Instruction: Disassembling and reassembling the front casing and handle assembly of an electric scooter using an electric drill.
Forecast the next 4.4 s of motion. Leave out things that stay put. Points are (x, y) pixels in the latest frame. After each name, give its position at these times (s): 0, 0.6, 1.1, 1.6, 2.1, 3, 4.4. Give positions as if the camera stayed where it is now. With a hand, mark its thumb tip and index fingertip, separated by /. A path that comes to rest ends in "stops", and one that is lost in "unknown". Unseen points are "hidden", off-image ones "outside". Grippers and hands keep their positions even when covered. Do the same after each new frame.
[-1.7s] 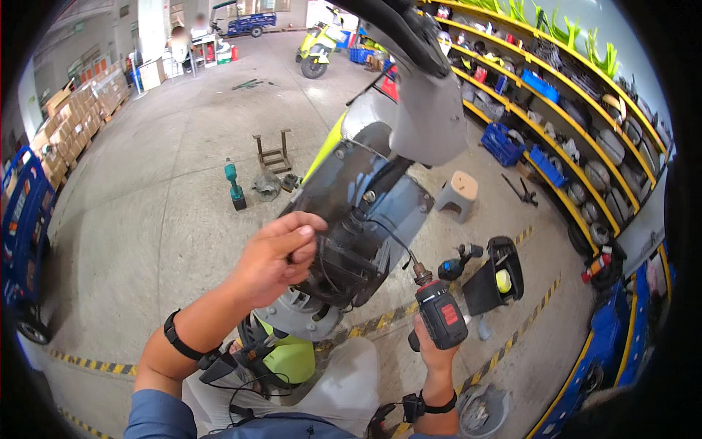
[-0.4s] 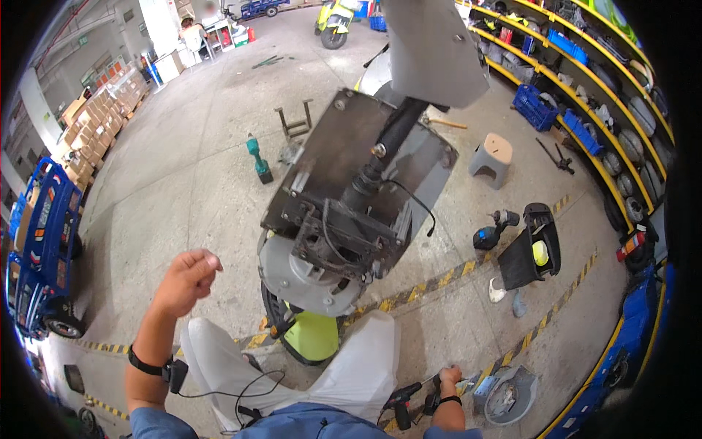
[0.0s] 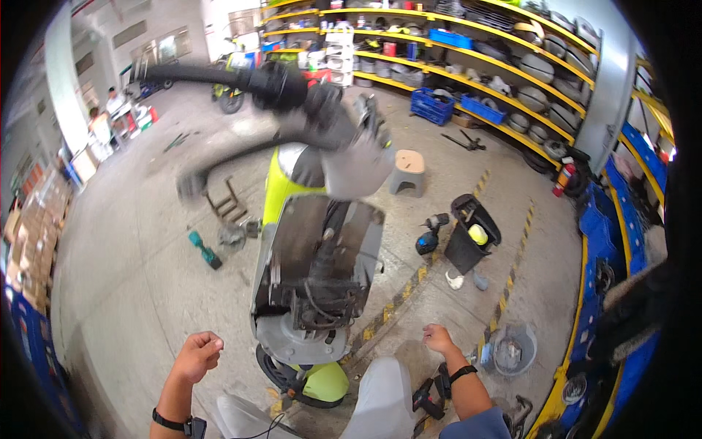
black and red cordless drill: (444, 379) (444, 379) (444, 379) (444, 379) (444, 379) (567, 323) (428, 87)
scooter handlebar assembly with grey casing: (340, 137) (344, 163) (316, 164) (322, 151) (321, 152) (318, 222) (352, 151)
left hand: (218, 342)/(216, 351) (141, 153)/(159, 153) (116, 112)/(121, 117) (94, 79)/(89, 108) (87, 79)/(72, 129) (166, 144)/(154, 163) (471, 246)/(453, 252)
right hand: (422, 340)/(421, 332) (458, 414)/(457, 411) (460, 423)/(460, 421) (433, 387)/(447, 377) (419, 382)/(432, 375) (556, 346)/(557, 335) (445, 91)/(435, 90)

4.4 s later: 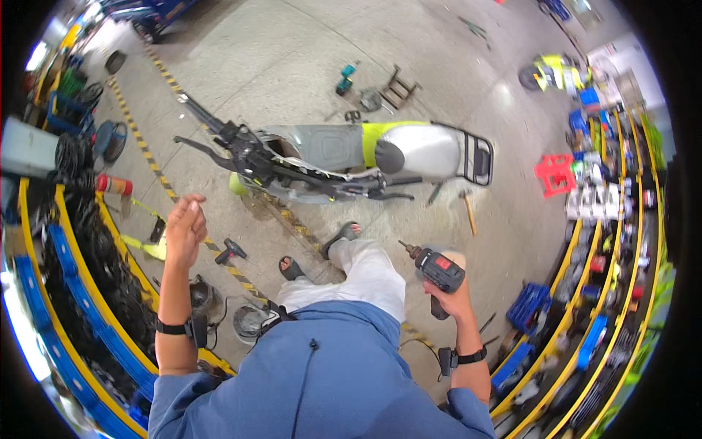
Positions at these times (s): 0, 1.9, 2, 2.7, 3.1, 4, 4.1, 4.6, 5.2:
black and red cordless drill: (440, 271) (390, 119) (390, 119) (393, 135) (390, 134) (382, 143) (380, 143) (389, 137) (392, 133)
scooter handlebar assembly with grey casing: (287, 173) (299, 175) (299, 176) (304, 180) stops
black brake lever: (392, 196) (389, 201) (389, 201) (393, 213) (397, 212) (397, 215) stops
left hand: (197, 206)/(205, 206) (373, 193)/(366, 190) (373, 193)/(366, 190) (390, 186)/(367, 204) (393, 187)/(363, 213) (392, 190)/(359, 213) (393, 192)/(360, 214) (363, 207)/(373, 211) (348, 207)/(374, 205)
right hand: (425, 287)/(430, 277) (410, 141)/(396, 142) (409, 140)/(395, 142) (413, 159)/(401, 157) (412, 154)/(396, 154) (401, 155)/(392, 155) (403, 156)/(394, 155) (409, 154)/(398, 153) (411, 156)/(400, 154)

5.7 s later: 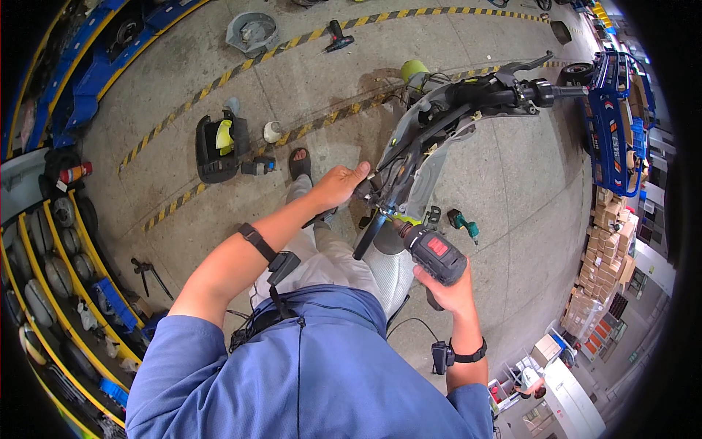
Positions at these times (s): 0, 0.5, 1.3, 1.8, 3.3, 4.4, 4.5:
black and red cordless drill: (435, 255) (438, 262) (440, 269) (427, 292) (395, 305) (419, 303) (418, 302)
black brake lever: (327, 211) (311, 181) (319, 129) (306, 170) (330, 179) (340, 171) (340, 171)
left hand: (367, 164)/(357, 197) (370, 146)/(353, 176) (362, 156)/(370, 141) (395, 156)/(363, 161) (341, 195)/(341, 186) (390, 211)/(368, 210) (388, 214)/(363, 207)
right hand: (417, 269)/(422, 257) (417, 275)/(423, 263) (419, 282)/(425, 265) (405, 299)/(412, 290) (373, 301)/(380, 297) (401, 305)/(406, 300) (400, 305)/(404, 300)

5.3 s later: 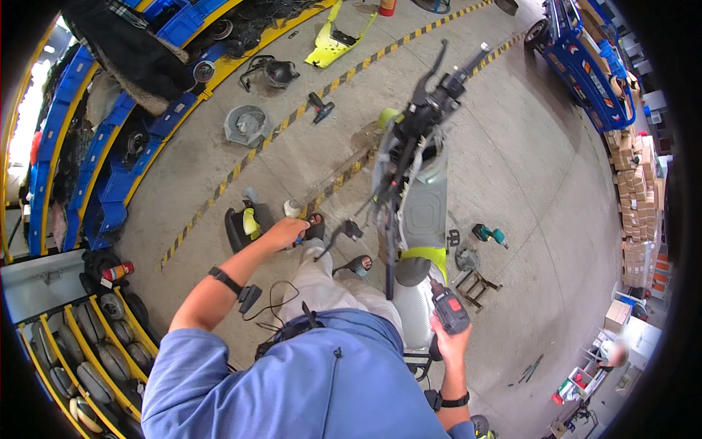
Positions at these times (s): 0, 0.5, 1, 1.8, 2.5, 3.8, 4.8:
black and red cordless drill: (449, 309) (441, 309) (442, 318) (468, 167) (466, 175) (466, 173) (461, 178)
left hand: (306, 225)/(302, 238) (284, 207)/(277, 209) (265, 185)/(265, 193) (416, 88)/(400, 98) (420, 87)/(406, 102) (430, 115)/(397, 87) (420, 85)/(402, 103)
right hand: (432, 320)/(438, 315) (426, 316)/(434, 310) (424, 321)/(434, 316) (448, 174)/(452, 164) (443, 183)/(452, 176) (449, 181)/(455, 176) (443, 182)/(451, 177)

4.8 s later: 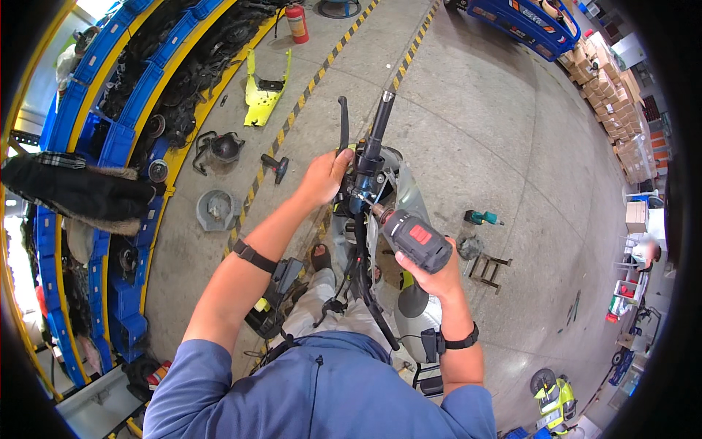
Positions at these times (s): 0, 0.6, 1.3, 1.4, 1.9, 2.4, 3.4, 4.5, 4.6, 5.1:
black and red cordless drill: (417, 241) (416, 239) (412, 241) (412, 245) (417, 246) (444, 267) (444, 331) (443, 343) stops
scooter handlebar assembly with grey casing: (360, 239) (360, 242) (360, 242) (360, 242) (360, 242) (360, 242) (357, 251) (346, 241) (349, 245) (357, 244)
black brake lever: (343, 134) (315, 142) (291, 187) (289, 189) (272, 267) (286, 289) (268, 212) stops
small blue metal lever clamp: (361, 196) (361, 196) (361, 196) (361, 196) (361, 196) (361, 196) hidden (348, 313) (336, 327) hidden
left hand: (348, 149)/(339, 169) (328, 154)/(326, 169) (307, 179)/(308, 187) (306, 182)/(310, 189) (293, 257)/(294, 251) (301, 279)/(314, 263) (353, 207)/(345, 189) (352, 312)/(353, 295) (345, 329)/(348, 313) (304, 288)/(304, 280)
right hand: (399, 256)/(407, 244) (397, 255)/(403, 245) (394, 256)/(400, 245) (394, 259)/(400, 247) (398, 265)/(404, 246) (423, 280)/(429, 259) (431, 339)/(455, 335) (374, 291)/(365, 283) (365, 309)/(361, 315) (349, 309)/(354, 297)

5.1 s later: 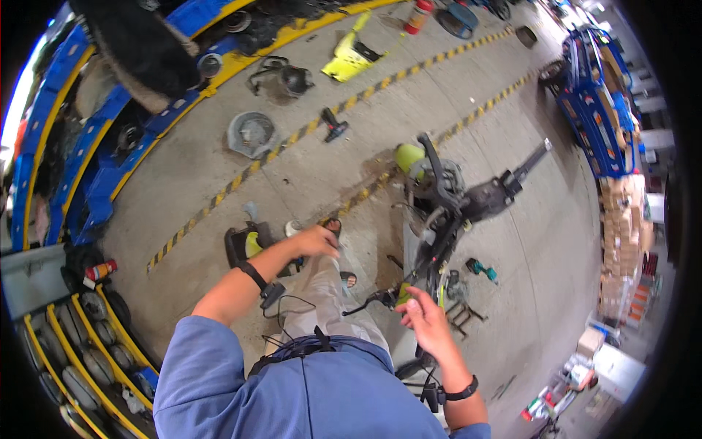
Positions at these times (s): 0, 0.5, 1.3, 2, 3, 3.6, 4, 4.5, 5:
scooter handlebar assembly with grey casing: (444, 241) (444, 241) (444, 241) (444, 242) (440, 238) (440, 236) (440, 230) (430, 282) (396, 318)
black brake lever: (371, 300) (371, 300) (358, 293) (403, 310) (403, 319) (398, 320) (396, 320) (375, 324) hidden
left hand: (337, 258)/(335, 250) (312, 213)/(304, 205) (382, 277)/(367, 282) (407, 294)/(403, 305) (226, 211)/(226, 225) (216, 290)/(223, 290) (214, 234)/(222, 233) (303, 118)/(302, 125) (342, 81)/(338, 82)
right hand: (409, 302)/(408, 291) (404, 349)/(404, 341) (388, 300)/(397, 287) (399, 319)/(423, 301) (406, 329)/(425, 300) (406, 323)/(416, 300) (396, 330)/(411, 309) (367, 333)/(393, 335) (322, 287)/(329, 297)

